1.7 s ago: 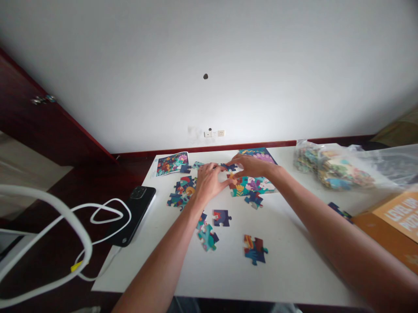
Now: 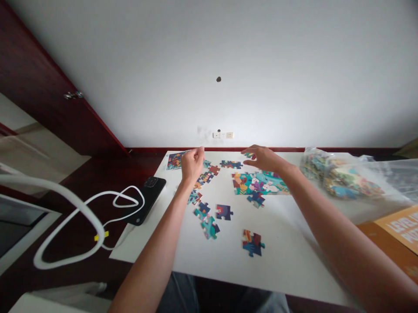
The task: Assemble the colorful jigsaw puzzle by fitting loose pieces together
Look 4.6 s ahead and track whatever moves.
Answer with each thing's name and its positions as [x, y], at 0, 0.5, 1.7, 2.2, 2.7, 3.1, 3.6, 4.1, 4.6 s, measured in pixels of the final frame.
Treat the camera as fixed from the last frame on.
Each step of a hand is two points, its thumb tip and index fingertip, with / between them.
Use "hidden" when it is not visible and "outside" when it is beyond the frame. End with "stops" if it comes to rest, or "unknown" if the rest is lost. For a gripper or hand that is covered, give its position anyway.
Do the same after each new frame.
orange and blue puzzle piece: [252, 243] [252, 243] [252, 243] [252, 243] [252, 243] [252, 243] [260, 233] [237, 170] [237, 171]
left hand: [203, 147]/[203, 161] [165, 148]/[170, 162] [171, 147]/[175, 161] [174, 147]/[176, 160] [195, 153]/[194, 161] [226, 180]/[225, 186] [221, 175]/[217, 183] [221, 173]/[219, 176] [223, 167]/[227, 167]
right hand: [243, 162]/[240, 155] [236, 167]/[230, 164] [210, 191]/[198, 193] [208, 200]/[202, 195] [248, 237]/[255, 223] [266, 247]/[279, 225] [263, 237]/[264, 210] [237, 173]/[232, 159] [242, 172]/[237, 165]

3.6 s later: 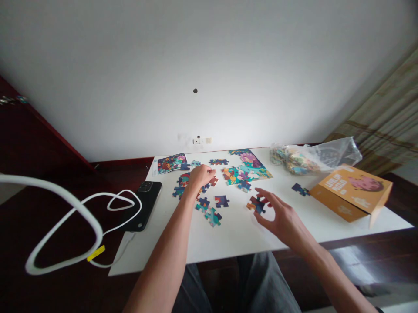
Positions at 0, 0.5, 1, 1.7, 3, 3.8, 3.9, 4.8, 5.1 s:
orange and blue puzzle piece: [257, 205] [227, 164] stops
left hand: [214, 171]/[210, 179] [213, 170]/[211, 173] [214, 164]/[217, 164] [215, 165]/[219, 159] [216, 166]/[220, 159] [217, 165]/[220, 159] [217, 166]/[221, 159] [219, 165]/[222, 157] [222, 166]/[222, 158]
right hand: [258, 210]/[255, 189] [227, 168]/[221, 157] [230, 167]/[225, 161] [227, 168]/[222, 164] [229, 165]/[225, 160] [226, 165]/[226, 160] [226, 164]/[223, 160] [227, 165]/[223, 161] [236, 160]/[230, 157]

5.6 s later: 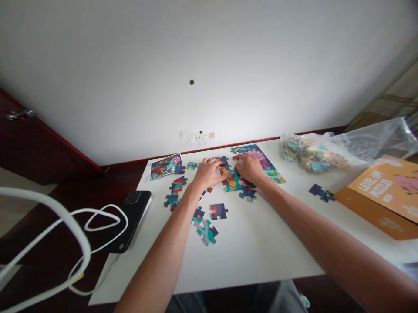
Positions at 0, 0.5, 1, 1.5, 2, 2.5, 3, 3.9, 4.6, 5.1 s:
reddish-brown puzzle piece: [210, 189] [210, 189] [210, 189] [210, 183] [210, 173] [213, 178] [214, 172] [214, 174] [211, 174] [214, 169]
left hand: [230, 175]/[225, 164] [215, 155]/[219, 158] [198, 175]/[196, 172] [210, 191]/[207, 180] [205, 171]/[206, 164] [212, 178]/[208, 164] [209, 175]/[212, 162] [206, 176]/[213, 162] [206, 179]/[206, 172] [209, 171]/[208, 167]
right hand: [238, 164]/[233, 159] [246, 155]/[242, 152] [242, 159]/[236, 156] [238, 161]/[233, 160] [237, 162]/[231, 155] [237, 163]/[231, 154] [236, 163]/[230, 158] stops

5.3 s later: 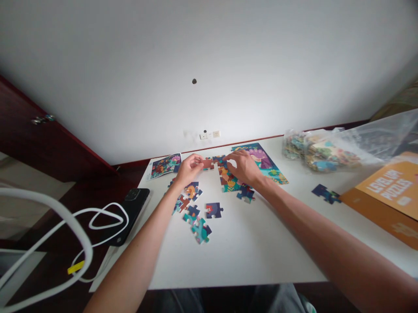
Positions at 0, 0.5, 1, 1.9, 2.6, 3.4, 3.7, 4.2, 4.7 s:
reddish-brown puzzle piece: [207, 163] [205, 166] [209, 167] [215, 167] [216, 167] [217, 167] [217, 168] [217, 169] [214, 167]
left hand: [204, 164]/[203, 162] [200, 166]/[207, 158] [204, 168]/[212, 157] [215, 170]/[216, 166] [216, 171]/[218, 165] [216, 171]/[219, 167] [217, 173]/[218, 167] [221, 175]/[219, 170] [221, 176]/[220, 168]
right hand: [230, 162]/[223, 161] [227, 166]/[221, 163] [224, 168]/[217, 164] [226, 169]/[219, 166] [226, 169]/[219, 168] [226, 169]/[219, 167] [226, 169]/[219, 165] [226, 170]/[220, 166] [245, 153]/[245, 149]

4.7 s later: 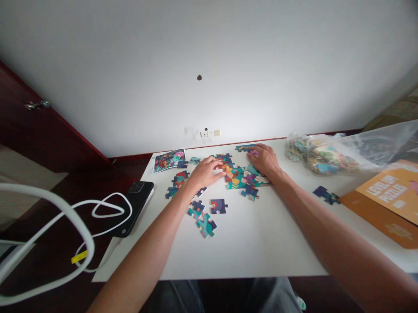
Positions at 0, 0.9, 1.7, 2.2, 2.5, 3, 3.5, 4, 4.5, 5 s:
brown patterned puzzle piece: [189, 196] [189, 196] [189, 196] [189, 196] [189, 196] [189, 196] [190, 196] [188, 196] [188, 188] [214, 167]
left hand: [225, 173]/[224, 166] [232, 183]/[225, 169] [219, 163]/[219, 160] [173, 148]/[178, 163] [161, 145]/[170, 160] [158, 147]/[165, 157] [163, 148]/[169, 157] [163, 149]/[170, 157] [162, 150]/[168, 157] [203, 171]/[200, 168]
right hand: [250, 153]/[249, 149] [248, 156]/[248, 149] [250, 155]/[250, 157] [248, 155]/[250, 159] [244, 158]/[245, 160] [194, 187]/[195, 182] [184, 205]/[188, 196] [184, 207]/[187, 196] [193, 192]/[195, 188] [212, 165]/[212, 160]

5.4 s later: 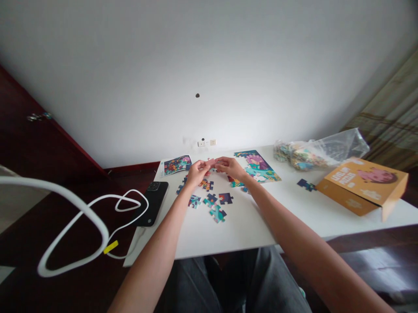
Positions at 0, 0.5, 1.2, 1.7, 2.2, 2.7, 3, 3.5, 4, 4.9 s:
brown patterned puzzle piece: [212, 164] [221, 164] [222, 168] [222, 168] [221, 172] [221, 172] [221, 166] [221, 170] [220, 171] [220, 173]
left hand: [212, 166]/[208, 166] [212, 172]/[214, 165] [222, 178]/[224, 174] [221, 178]/[224, 177] [220, 178]/[221, 169] [219, 178]/[223, 167] [215, 175]/[217, 162] [217, 176]/[220, 167] [216, 176]/[220, 166] [215, 174]/[220, 172]
right hand: [215, 166]/[214, 162] [226, 160]/[223, 160] [228, 167]/[227, 169] [228, 170]/[224, 172] [228, 170]/[223, 170] [227, 171]/[221, 168] [227, 166]/[223, 161] [227, 170]/[223, 167] [227, 170]/[222, 167] [230, 167]/[225, 167]

